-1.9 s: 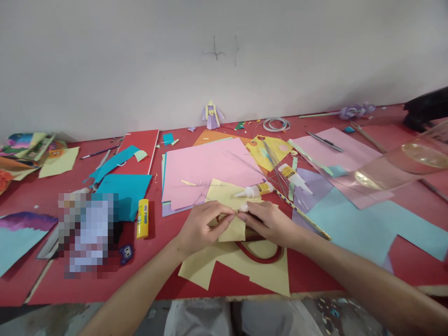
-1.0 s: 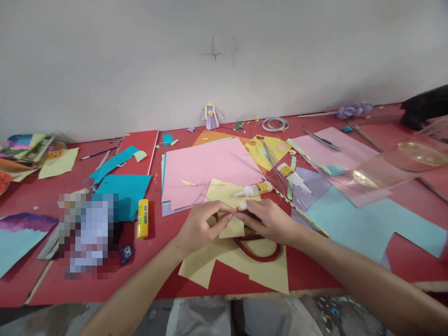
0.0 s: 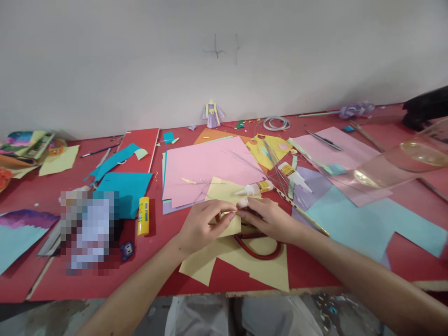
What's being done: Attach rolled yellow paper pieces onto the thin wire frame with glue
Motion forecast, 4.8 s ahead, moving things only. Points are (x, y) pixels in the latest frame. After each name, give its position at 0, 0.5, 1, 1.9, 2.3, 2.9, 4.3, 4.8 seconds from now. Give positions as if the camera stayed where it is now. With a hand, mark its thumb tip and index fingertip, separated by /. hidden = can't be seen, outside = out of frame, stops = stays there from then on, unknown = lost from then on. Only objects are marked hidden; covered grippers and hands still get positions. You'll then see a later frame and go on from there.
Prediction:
small yellow paper piece: (231, 223) (230, 229) (232, 230) (235, 220) (233, 219) (236, 218) (236, 231) (236, 230)
left hand: (231, 215)/(236, 211) (236, 223)/(240, 219) (234, 223)/(241, 220) (233, 213)/(237, 209) (230, 208)/(234, 206) (231, 212)/(235, 208) (231, 216)/(233, 214) (235, 215)/(236, 216)
right hand: (238, 212)/(241, 216) (238, 215)/(242, 221) (239, 215)/(243, 222) (241, 205)/(243, 216) (239, 209)/(240, 213) (240, 207)/(241, 213) (252, 222)/(244, 215) (245, 224)/(243, 220)

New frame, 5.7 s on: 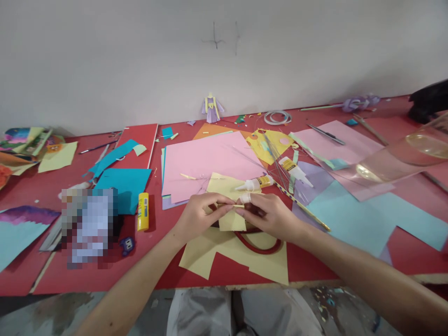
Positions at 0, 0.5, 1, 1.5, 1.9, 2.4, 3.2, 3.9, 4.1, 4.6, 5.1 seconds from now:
right hand: (238, 211)/(240, 211) (238, 209)/(243, 212) (239, 206)/(242, 212) (238, 208)/(243, 215) (236, 209)/(243, 218) (236, 207)/(241, 215) (238, 206)/(244, 213) (238, 206)/(248, 213) (238, 206)/(249, 214) (238, 206)/(245, 212) (238, 206)/(242, 207)

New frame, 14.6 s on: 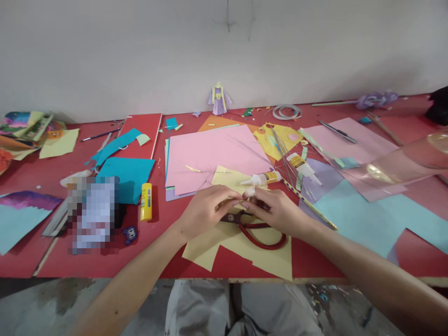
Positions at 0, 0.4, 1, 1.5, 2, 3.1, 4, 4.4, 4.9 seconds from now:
small yellow paper piece: (239, 203) (240, 203) (241, 204) (241, 206) (243, 205) (244, 204) (245, 210) (246, 212) (249, 210)
left hand: (237, 202)/(241, 200) (238, 199)/(241, 199) (240, 205)/(242, 200) (243, 208)/(240, 202) (244, 210)/(240, 203) (244, 208)/(241, 206) (243, 227)/(251, 196) (241, 225)/(251, 199) (247, 226)/(253, 191)
right hand: (242, 203)/(249, 207) (242, 203)/(247, 205) (243, 199)/(244, 202) (244, 199)/(247, 202) (247, 198)/(246, 198) (241, 204)/(248, 204) (243, 206)/(248, 204) (243, 206)/(249, 204) (258, 194)/(251, 201)

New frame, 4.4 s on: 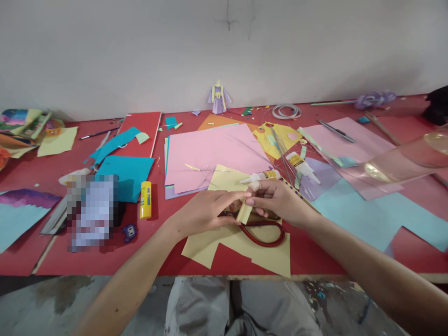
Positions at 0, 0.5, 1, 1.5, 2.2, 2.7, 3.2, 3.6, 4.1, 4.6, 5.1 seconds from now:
left hand: (240, 223)/(250, 197) (246, 224)/(252, 189) (247, 224)/(251, 191) (248, 220)/(248, 188) (251, 225)/(250, 188) (252, 230)/(252, 189) (252, 229)/(250, 189) (254, 236)/(251, 190) (253, 234)/(251, 193) (252, 235)/(251, 195) (247, 221)/(245, 190)
right hand: (242, 204)/(248, 202) (257, 192)/(250, 199) (247, 205)/(245, 210) (243, 205)/(245, 212) (245, 219)/(244, 219) (245, 218)/(243, 220) (244, 210)/(246, 217) (247, 215)/(246, 220) (248, 219)/(248, 224) (247, 218)/(248, 223) (244, 202)/(248, 214)

